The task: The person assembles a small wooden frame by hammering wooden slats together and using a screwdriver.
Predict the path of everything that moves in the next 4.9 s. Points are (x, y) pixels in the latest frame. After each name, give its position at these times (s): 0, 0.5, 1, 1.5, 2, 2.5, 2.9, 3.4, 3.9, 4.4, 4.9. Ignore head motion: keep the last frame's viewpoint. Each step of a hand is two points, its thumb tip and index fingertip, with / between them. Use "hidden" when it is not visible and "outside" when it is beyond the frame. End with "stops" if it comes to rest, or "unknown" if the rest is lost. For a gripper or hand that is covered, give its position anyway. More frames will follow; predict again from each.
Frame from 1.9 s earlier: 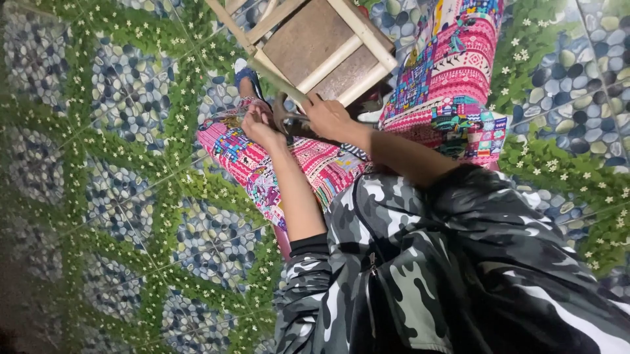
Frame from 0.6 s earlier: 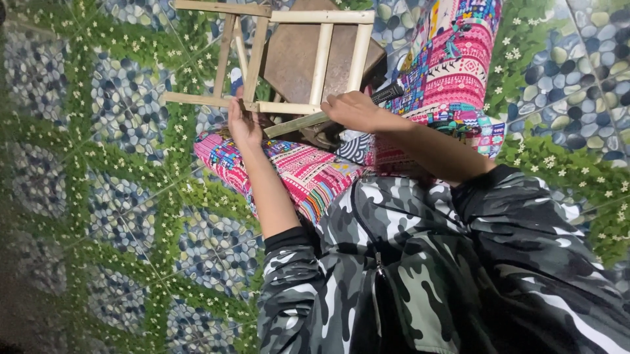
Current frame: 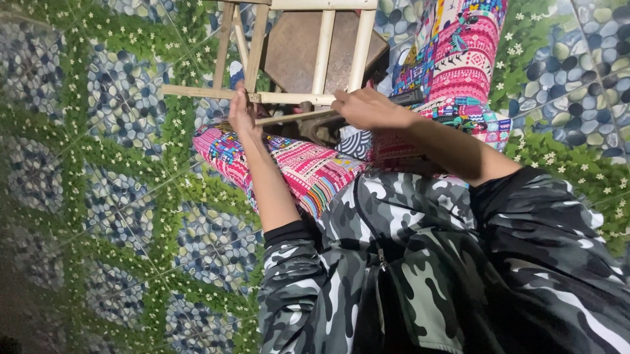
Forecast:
small wooden chair frame: (268, 49) (274, 62) (275, 59) (274, 60) (274, 58) (274, 55) (275, 57) (277, 54) (277, 52) (281, 57) (284, 53)
claw hammer with black grip: (359, 108) (338, 66) (345, 64) (342, 72) (337, 75) (356, 40) (373, 28) (316, 71) (307, 73) (318, 68) (314, 76)
green bamboo slat: (298, 117) (324, 32) (337, 30) (324, 42) (325, 39) (333, 36) stops
left hand: (238, 89)/(239, 87) (262, 105)/(257, 101) (263, 104)/(261, 100) (255, 101)/(261, 107) (284, 88)/(286, 91) (292, 88)/(295, 92) (296, 89)/(298, 93) (281, 94)/(284, 95) (248, 100)/(246, 94) (267, 99)/(266, 95) (267, 96)/(263, 92)
right hand: (349, 115)/(347, 113) (334, 71)/(333, 63) (330, 64)/(333, 52) (327, 72)/(326, 62) (318, 80)/(329, 47) (351, 40)/(351, 16) (376, 29)/(376, 6) (330, 89)/(300, 65) (307, 87)/(297, 67) (316, 79)/(306, 63) (312, 83)/(302, 67)

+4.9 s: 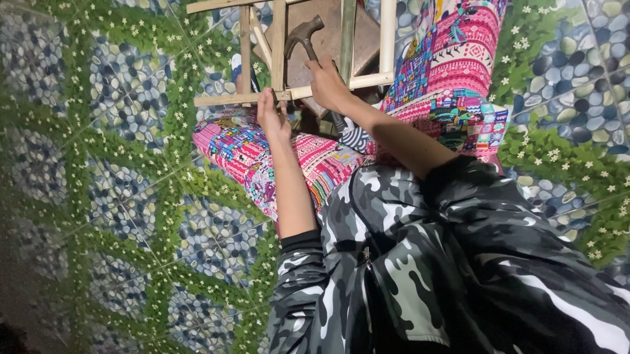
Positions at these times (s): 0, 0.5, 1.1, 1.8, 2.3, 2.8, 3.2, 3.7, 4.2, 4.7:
green bamboo slat: (348, 41) (348, 41) (348, 41) (348, 23) (299, 57) (277, 68) (281, 97) (299, 129) (309, 129) (313, 129)
left hand: (269, 91)/(266, 87) (265, 93)/(263, 87) (264, 88)/(262, 85) (251, 98)/(253, 91) (244, 93)/(243, 90) (259, 91)/(257, 91) (281, 96)/(281, 94) (318, 128)/(311, 125) (321, 128)/(313, 119) (326, 129)/(308, 111)
right hand: (316, 78)/(306, 61) (271, 183)/(240, 167) (316, 40)/(300, 36) (353, 34)/outside (309, 79)/(304, 78) (299, 96)/(289, 68) (298, 109)/(288, 88) (318, 120)/(305, 122) (330, 76)/(332, 72) (325, 73)/(329, 72)

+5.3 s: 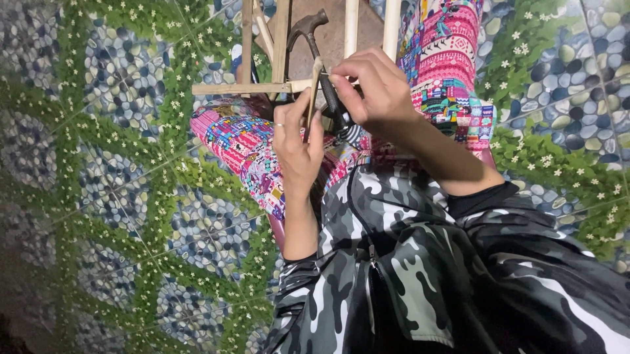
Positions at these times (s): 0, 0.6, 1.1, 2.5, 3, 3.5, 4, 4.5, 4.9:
green bamboo slat: (313, 98) (319, 104) (325, 104) (316, 104) (305, 113) (314, 121) (314, 125) (311, 112) (292, 89)
small metal nail: (326, 74) hidden hidden hidden (317, 105) hidden hidden hidden hidden
left hand: (314, 113)/(305, 92) (316, 121)/(310, 104) (318, 124)/(316, 107) (313, 124)/(310, 105) (309, 126)/(302, 104) (313, 133)/(314, 112) (315, 138)/(317, 117) (308, 125)/(308, 104) (287, 89)/(269, 75)
right hand: (336, 74)/(338, 74) (332, 95)/(333, 109) (340, 102)/(338, 119) (326, 100)/(325, 108) (320, 113)/(314, 110) (328, 124)/(315, 98) (326, 122)/(311, 107) (326, 104)/(313, 87) (320, 112)/(298, 85)

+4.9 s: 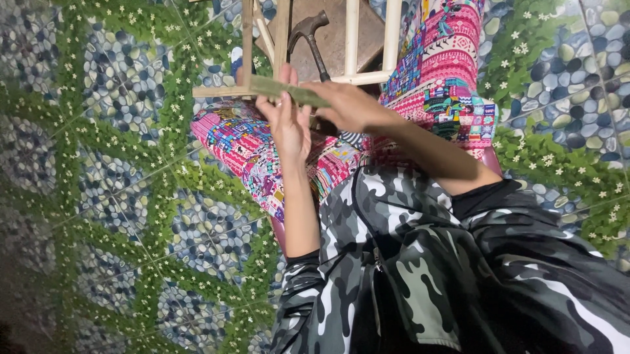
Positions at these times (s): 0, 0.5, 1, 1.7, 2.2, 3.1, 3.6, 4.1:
claw hammer with black grip: (321, 66) (321, 66) (315, 72) (258, 70) (275, 66) (278, 69) (340, 56) (370, 52)
green bamboo slat: (290, 93) (331, 28) (339, 31) (346, 18) (345, 36) (352, 40) (347, 46) (347, 46)
left hand: (285, 93)/(267, 79) (336, 88)/(313, 92) (327, 97)/(326, 104) (287, 98)/(283, 100) (299, 97)/(294, 105) (307, 99)/(301, 102) (345, 105)/(336, 99) (314, 87)/(297, 100)
right hand: (318, 115)/(296, 89) (338, 54)/(339, 36) (348, 47)/(348, 30) (343, 39)/(349, 18) (351, 29)/(350, 27) (354, 30)/(358, 17) (322, 52)/(328, 48) (363, 15)/(367, 24)

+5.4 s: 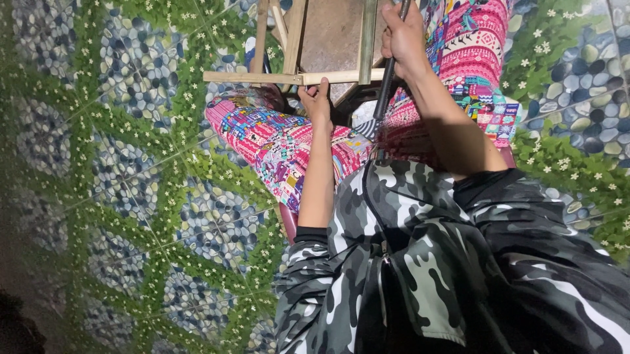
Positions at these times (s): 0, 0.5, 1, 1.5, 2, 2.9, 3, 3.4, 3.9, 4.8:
claw hammer with black grip: (396, 41) (393, 42) (394, 40) (391, 42) (391, 42) (391, 41) (392, 41) (391, 41) (392, 40) (409, 40)
right hand: (384, 6)/(392, 17) (383, 9)/(389, 19) (383, 5)/(392, 18) (380, 6)/(388, 18) (380, 7)/(385, 20) (381, 6)/(387, 18) (380, 7)/(386, 18) (380, 7)/(385, 17) (382, 8)/(387, 18) (398, 8)/(394, 10)

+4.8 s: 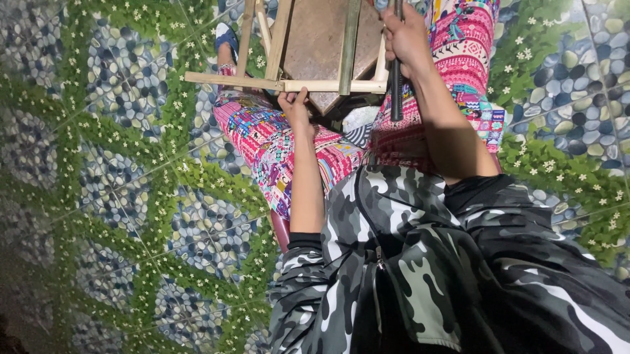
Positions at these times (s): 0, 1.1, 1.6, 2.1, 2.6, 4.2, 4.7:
left hand: (303, 88)/(289, 88) (345, 88)/(337, 75) (343, 89)/(338, 74) (346, 89)/(342, 74) (344, 86)/(343, 74) (343, 82)/(340, 72) (342, 81)/(339, 70)
right hand: (386, 12)/(382, 15) (375, 23)/(378, 27) (376, 18)/(376, 25) (381, 7)/(372, 6) (373, 2)/(366, 8) outside unknown

